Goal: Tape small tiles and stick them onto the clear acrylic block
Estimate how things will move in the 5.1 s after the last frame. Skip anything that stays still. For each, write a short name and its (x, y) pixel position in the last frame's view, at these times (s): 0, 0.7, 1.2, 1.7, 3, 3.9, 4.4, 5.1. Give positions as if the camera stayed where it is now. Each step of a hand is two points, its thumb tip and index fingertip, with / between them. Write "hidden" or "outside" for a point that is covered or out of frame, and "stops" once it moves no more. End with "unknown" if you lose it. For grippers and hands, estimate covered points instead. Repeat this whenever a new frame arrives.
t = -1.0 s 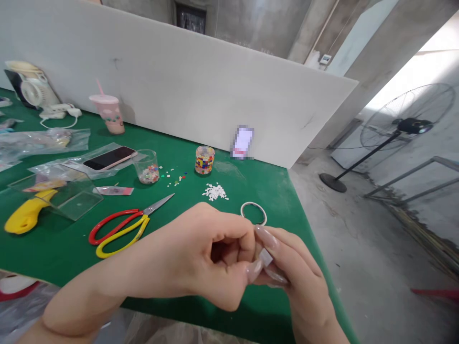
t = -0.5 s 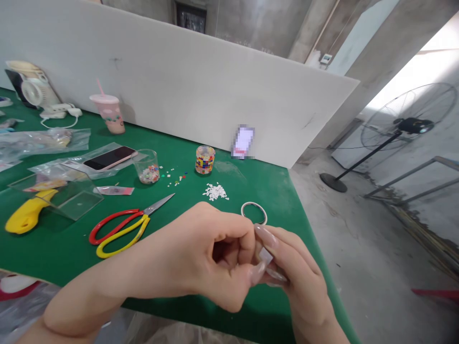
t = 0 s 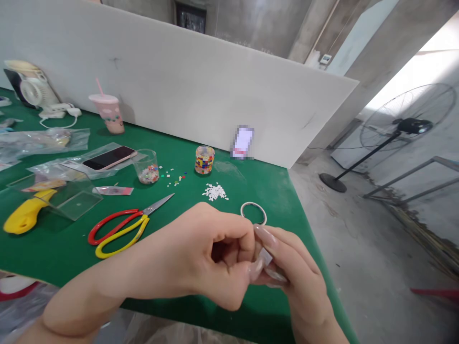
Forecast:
small taped mosaic tile: (265, 257) (265, 257) (264, 254) (263, 252) (246, 220) hidden hidden (246, 221)
left hand: (237, 271)/(230, 271) (243, 273)/(231, 275) (238, 271)/(231, 272) (246, 270)/(230, 270) (231, 239)/(228, 258) (202, 179)/(197, 186) (204, 178)/(198, 178) (229, 196)/(217, 204)

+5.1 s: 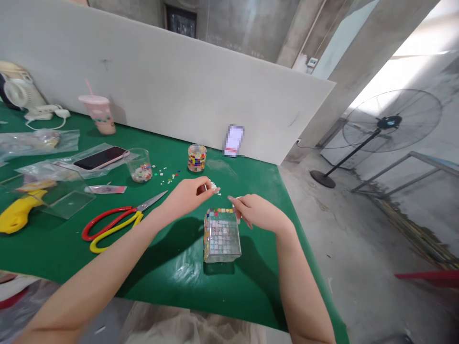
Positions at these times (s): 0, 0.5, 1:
left hand: (219, 188)/(207, 196) (226, 206)/(220, 206) (224, 205)/(219, 209)
right hand: (226, 197)/(239, 222) (230, 187)/(231, 216) (238, 192)/(244, 217)

